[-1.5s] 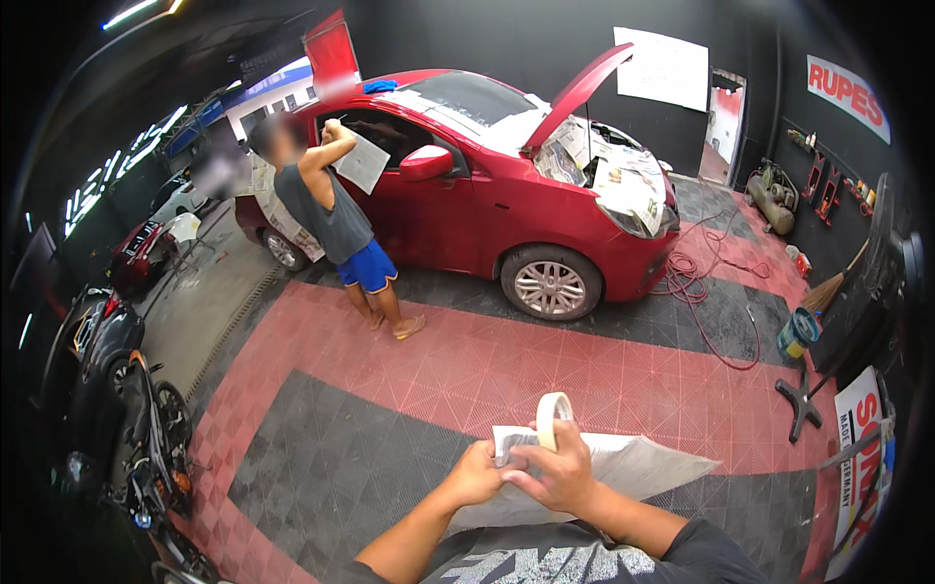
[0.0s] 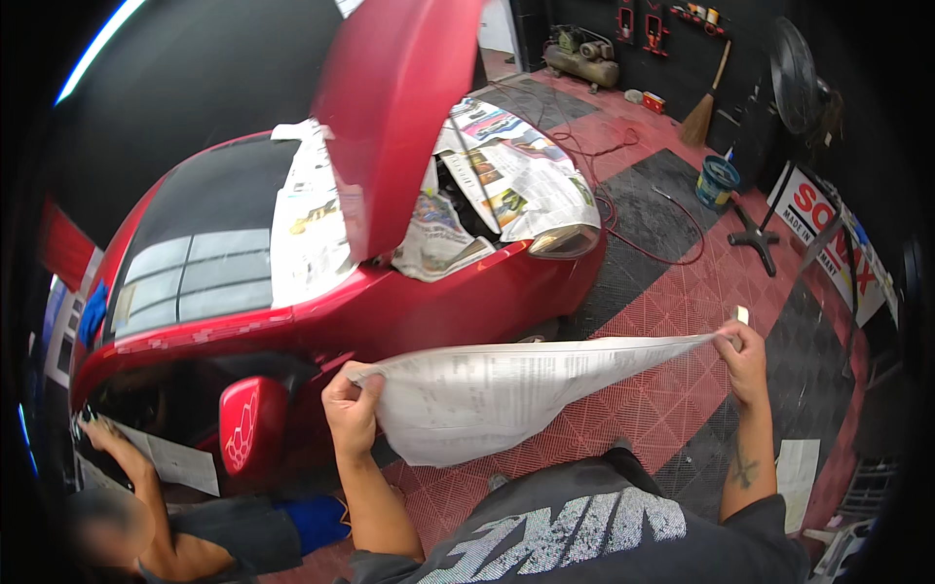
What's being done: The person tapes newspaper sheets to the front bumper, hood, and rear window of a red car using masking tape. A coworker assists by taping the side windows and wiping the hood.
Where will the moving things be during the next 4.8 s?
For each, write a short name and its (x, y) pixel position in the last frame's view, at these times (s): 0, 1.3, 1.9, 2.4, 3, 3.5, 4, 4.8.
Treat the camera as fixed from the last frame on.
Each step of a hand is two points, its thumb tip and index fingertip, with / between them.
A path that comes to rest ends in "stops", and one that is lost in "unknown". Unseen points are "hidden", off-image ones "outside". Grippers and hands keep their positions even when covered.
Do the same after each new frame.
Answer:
printed newspaper sheet: (504, 388) (690, 158) (613, 87) (545, 61) (473, 53) (427, 58) (373, 76) (296, 110)
roll of masking tape: (741, 317) (769, 170) (656, 86) (573, 45) (501, 41) (426, 44) (376, 64) (275, 115)
left hand: (380, 376)/(381, 372) (634, 136)/(633, 136) (581, 79)/(578, 80) (527, 74)/(526, 76) (470, 62)/(470, 63) (426, 68)/(424, 69) (359, 85)/(360, 86) (301, 109)/(302, 110)
right hand: (717, 336)/(718, 339) (761, 173)/(764, 174) (653, 90)/(653, 89) (572, 48)/(573, 47) (499, 44)/(500, 43) (427, 47)/(427, 47) (378, 67)/(377, 67) (277, 116)/(276, 117)

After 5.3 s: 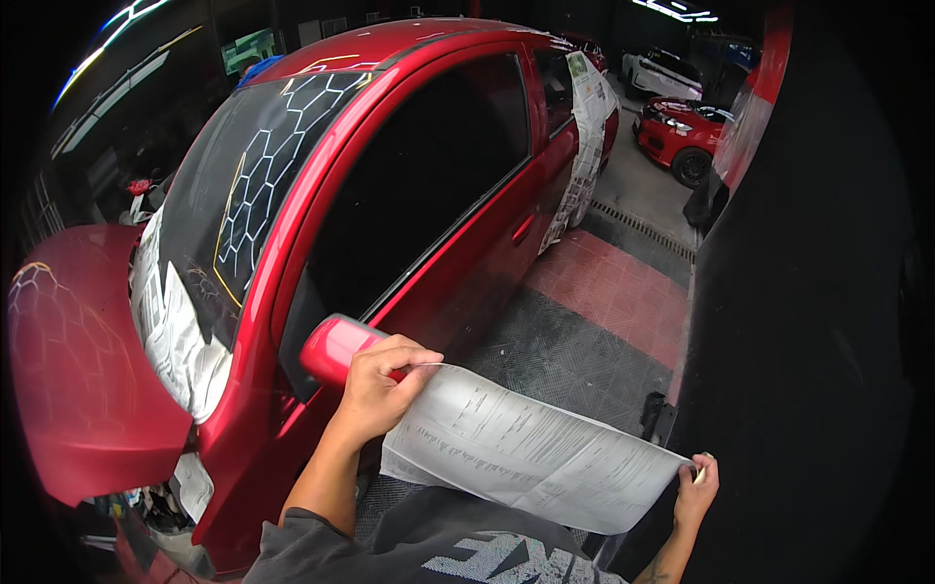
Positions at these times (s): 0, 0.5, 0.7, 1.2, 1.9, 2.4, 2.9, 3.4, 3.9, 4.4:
printed newspaper sheet: (523, 450) (560, 295) (546, 252) (497, 209) (512, 182) (514, 180) (510, 236) (509, 232) (526, 198) (528, 181)
roll of masking tape: (701, 473) (668, 257) (618, 188) (569, 133) (550, 98) (555, 99) (558, 173) (555, 175) (560, 114) (557, 93)
left hand: (429, 371)/(435, 360) (455, 265)/(454, 257) (433, 256)/(430, 251) (408, 217)/(408, 203) (392, 215)/(391, 197) (394, 216)/(398, 198) (445, 217)/(445, 203) (463, 191)/(467, 184) (415, 233)/(415, 221) (403, 210)/(409, 191)
right hand: (685, 468)/(691, 469) (650, 265)/(652, 264) (606, 201)/(607, 198) (556, 146)/(554, 143) (543, 117)/(537, 110) (543, 111)/(544, 110) (574, 233)/(543, 185) (553, 204)/(551, 200) (558, 137)/(554, 135) (548, 112)/(545, 109)

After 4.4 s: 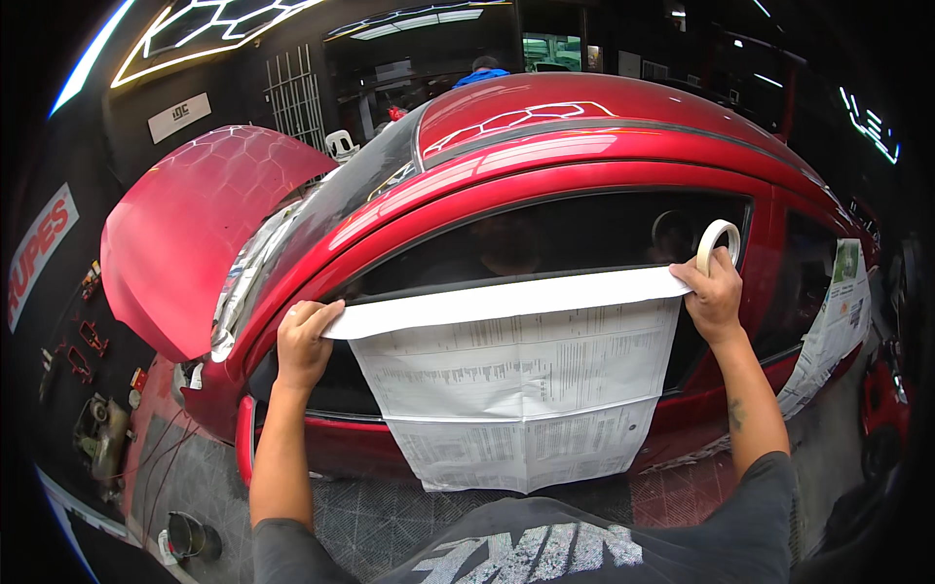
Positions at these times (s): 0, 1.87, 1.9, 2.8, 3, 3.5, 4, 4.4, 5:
printed newspaper sheet: (519, 383) (534, 374) (535, 374) (539, 372) (534, 376) (522, 374) (518, 410) (478, 437) (580, 515)
roll of masking tape: (717, 247) (708, 294) (707, 296) (695, 317) (713, 313) (717, 312) (704, 312) (618, 499) (718, 532)
left hand: (329, 322)/(338, 307) (533, 333)/(523, 280) (535, 331)/(528, 279) (532, 329)/(533, 282) (537, 333)/(537, 284) (397, 352)/(358, 309) (436, 405)/(432, 402) (484, 420)/(498, 415) (641, 563)/(670, 554)
right hand: (689, 275)/(679, 268) (639, 334)/(676, 270) (639, 334)/(677, 270) (627, 302)/(658, 264) (651, 301)/(683, 263) (650, 299)/(687, 265) (651, 323)/(650, 316) (578, 542)/(576, 527) (642, 579)/(661, 551)

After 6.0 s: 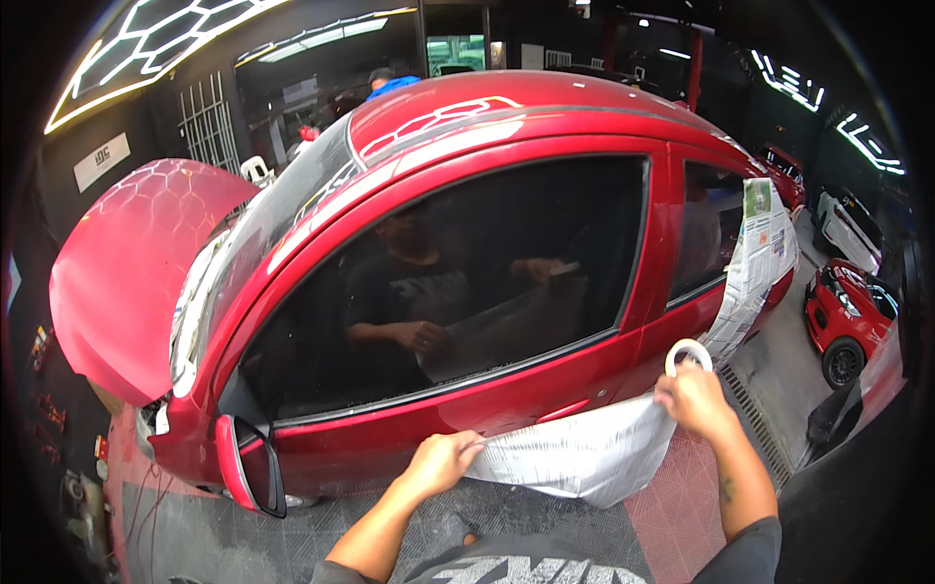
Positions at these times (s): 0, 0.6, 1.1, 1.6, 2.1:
printed newspaper sheet: (577, 453) (416, 354) (471, 336) (490, 327) (468, 340)
roll of masking tape: (688, 362) (569, 226) (566, 227) (628, 237) (628, 235)
left hand: (483, 448)/(481, 442) (469, 341)/(453, 292) (477, 297)/(453, 259) (488, 298)/(463, 258) (473, 293)/(432, 253)
right hand: (661, 402)/(666, 394) (528, 257)/(541, 254) (500, 263)/(508, 223) (571, 250)/(586, 208) (571, 247)/(585, 205)

